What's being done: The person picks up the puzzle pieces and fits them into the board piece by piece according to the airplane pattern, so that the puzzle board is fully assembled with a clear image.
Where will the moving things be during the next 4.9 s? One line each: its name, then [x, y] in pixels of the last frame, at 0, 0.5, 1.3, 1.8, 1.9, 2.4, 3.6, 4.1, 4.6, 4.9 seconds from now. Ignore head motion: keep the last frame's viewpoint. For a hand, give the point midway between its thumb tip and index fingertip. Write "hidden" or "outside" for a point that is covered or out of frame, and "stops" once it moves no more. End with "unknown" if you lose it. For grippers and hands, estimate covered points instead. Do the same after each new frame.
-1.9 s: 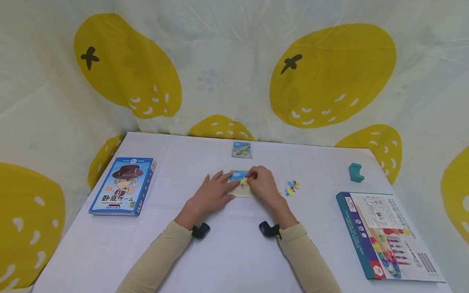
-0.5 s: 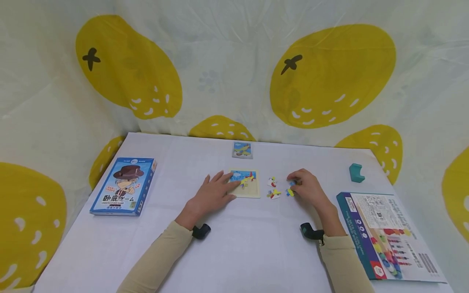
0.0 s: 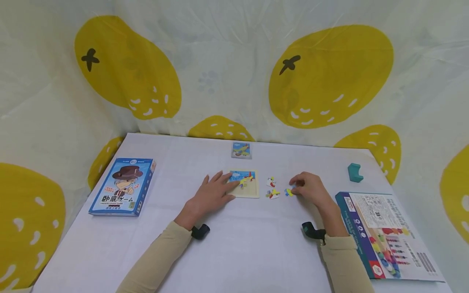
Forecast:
blue and yellow puzzle piece: [293, 185] [294, 188] [283, 185] [264, 183] [260, 182] [252, 182] stops
right hand: [296, 188] [298, 192] [289, 183] [272, 180] [269, 180] [257, 179] [257, 183] [258, 182] [274, 177] [275, 181]

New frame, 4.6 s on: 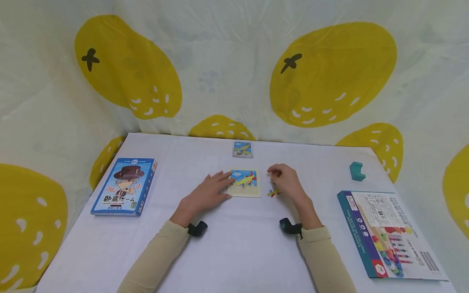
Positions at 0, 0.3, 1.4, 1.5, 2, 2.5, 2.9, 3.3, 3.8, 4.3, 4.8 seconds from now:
white and red puzzle piece: [273, 182] [275, 180] [262, 178] [258, 180] [246, 185] [242, 189] [238, 190] stops
right hand: [276, 176] [277, 181] [266, 180] [262, 181] [251, 185] [247, 186] [244, 186] [242, 188] [242, 187] [244, 188] [254, 185]

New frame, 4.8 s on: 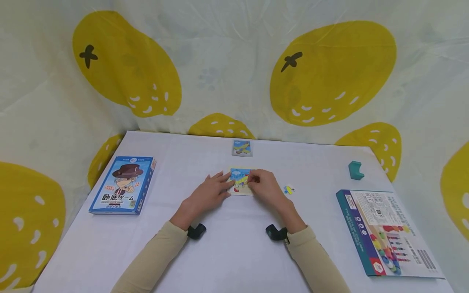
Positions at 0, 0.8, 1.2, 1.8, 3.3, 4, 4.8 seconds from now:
yellow, red and blue puzzle piece: [274, 192] [273, 191] [274, 190] [273, 191] [247, 188] stops
right hand: [254, 184] [277, 191] [279, 194] [280, 192] [252, 187] stops

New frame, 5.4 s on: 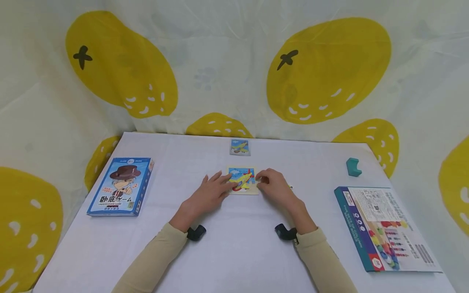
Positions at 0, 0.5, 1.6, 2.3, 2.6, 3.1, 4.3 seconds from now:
yellow, blue and white puzzle piece: [291, 187] [286, 187] [285, 187] [279, 185] [273, 184] [264, 184] hidden
right hand: [262, 183] [289, 181] [293, 187] [288, 186] [282, 186] [270, 184] unknown

